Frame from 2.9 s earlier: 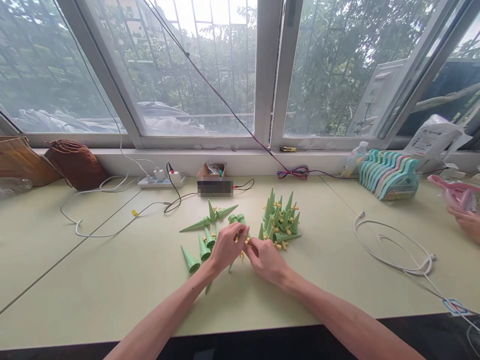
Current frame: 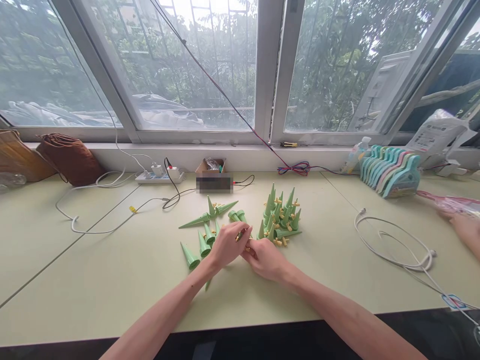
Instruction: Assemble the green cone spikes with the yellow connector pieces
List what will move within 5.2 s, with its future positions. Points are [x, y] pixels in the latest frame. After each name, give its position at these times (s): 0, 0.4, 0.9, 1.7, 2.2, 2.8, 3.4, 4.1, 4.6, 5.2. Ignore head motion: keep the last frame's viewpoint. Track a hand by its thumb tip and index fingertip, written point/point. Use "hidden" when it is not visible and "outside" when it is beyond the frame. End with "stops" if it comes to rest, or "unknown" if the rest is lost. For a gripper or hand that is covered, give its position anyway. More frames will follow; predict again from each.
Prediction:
green cone spike: [240, 236] [240, 237] [239, 236] [236, 249] stops
right hand: [244, 252]/[249, 258] [244, 253]/[251, 260] [245, 247]/[252, 257] [248, 238]/[253, 251] [247, 238]/[248, 242] [248, 237]/[254, 249] stops

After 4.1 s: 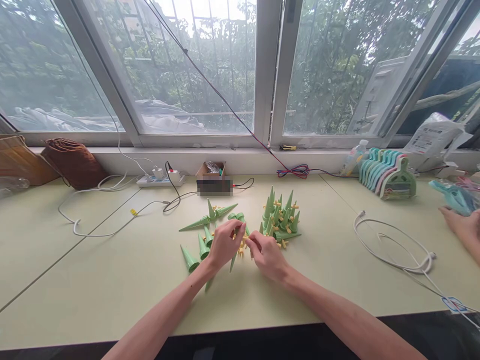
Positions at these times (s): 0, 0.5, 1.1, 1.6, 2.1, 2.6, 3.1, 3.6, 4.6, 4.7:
left hand: [244, 225]/[243, 234] [244, 224]/[243, 233] [244, 225]/[243, 234] [244, 225]/[243, 234] [244, 225]/[243, 234] [244, 225]/[244, 234] [245, 226]/[244, 235] [245, 226]/[244, 235] [249, 232]/[242, 244] [248, 233]/[241, 245]

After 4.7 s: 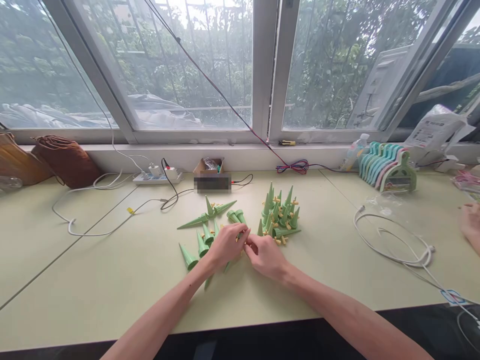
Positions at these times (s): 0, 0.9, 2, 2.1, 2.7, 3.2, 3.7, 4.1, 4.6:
green cone spike: [235, 248] [234, 245] [242, 246] [241, 245] [242, 237] [242, 234] [250, 225] [253, 229] [243, 204]
yellow connector piece: [246, 241] [246, 237] [248, 236] [248, 234] [247, 225] [245, 219] [247, 214] [250, 219] hidden
left hand: [247, 230]/[240, 242] [246, 226]/[243, 236] [245, 227]/[247, 229] [245, 226]/[247, 228] [241, 219]/[241, 220] [238, 215]/[237, 218] [242, 220]/[241, 220] [243, 224]/[243, 227] [260, 251]/[248, 264]
right hand: [248, 246]/[251, 253] [248, 242]/[251, 250] [249, 231]/[251, 241] [249, 231]/[252, 241] [252, 229]/[251, 234] [247, 239]/[244, 231] [259, 227]/[255, 226] [262, 226]/[259, 229] [245, 196]/[245, 201]

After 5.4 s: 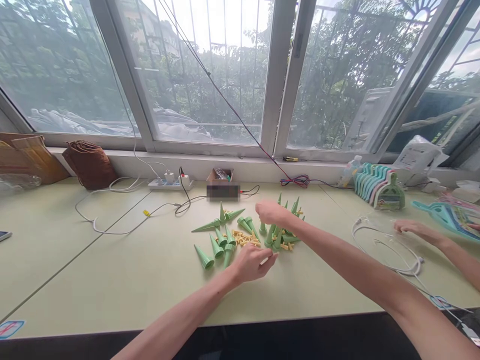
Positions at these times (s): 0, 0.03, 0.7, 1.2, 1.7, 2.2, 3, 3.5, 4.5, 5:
green cone spike: [252, 227] [252, 227] [248, 224] [245, 221] [239, 202] [246, 220] [238, 241] [239, 236] stops
left hand: [274, 255]/[263, 267] [274, 255]/[264, 267] [273, 253]/[265, 266] [272, 255]/[264, 267] [274, 256]/[266, 267] [240, 214]/[241, 217] [238, 224]/[244, 226] [236, 221]/[239, 226] [241, 219]/[238, 228] [241, 219]/[239, 228]
right hand: [265, 218]/[261, 220] [264, 218]/[261, 220] [249, 223]/[246, 227] [250, 225]/[245, 226] [242, 208]/[236, 201] [246, 228]/[248, 217] [251, 238]/[248, 234] [249, 245]/[246, 247] [248, 249]/[242, 246] [249, 250]/[244, 253]

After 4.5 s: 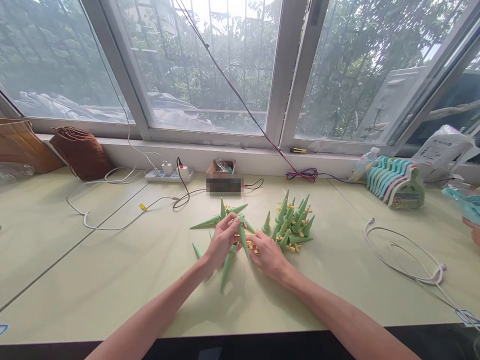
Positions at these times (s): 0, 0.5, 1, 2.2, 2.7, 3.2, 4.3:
green cone spike: [243, 237] [244, 237] [244, 236] [245, 242] [248, 244] [250, 243] [255, 245]
left hand: [243, 218]/[239, 227] [244, 219]/[241, 227] [243, 219]/[241, 227] [247, 222]/[246, 232] [250, 226]/[249, 235] [250, 226]/[249, 237] [251, 228]/[252, 239]
right hand: [250, 248]/[244, 244] [251, 249]/[245, 252] [251, 245]/[247, 248] [261, 232]/[257, 232] [258, 234]/[256, 234] [261, 233]/[258, 232] [262, 230]/[260, 231]

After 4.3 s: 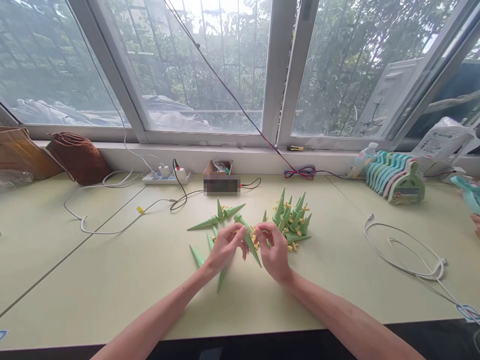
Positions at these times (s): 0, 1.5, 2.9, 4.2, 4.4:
green cone spike: [251, 245] [249, 244] [236, 247] [238, 251] [238, 253]
left hand: [247, 228]/[248, 239] [246, 231]/[244, 241] [240, 222]/[231, 238] [245, 228]/[240, 238] [245, 228]/[241, 239]
right hand: [258, 230]/[256, 231] [253, 233]/[256, 233] [247, 239]/[243, 238] [247, 242]/[249, 251] [248, 242]/[250, 252]

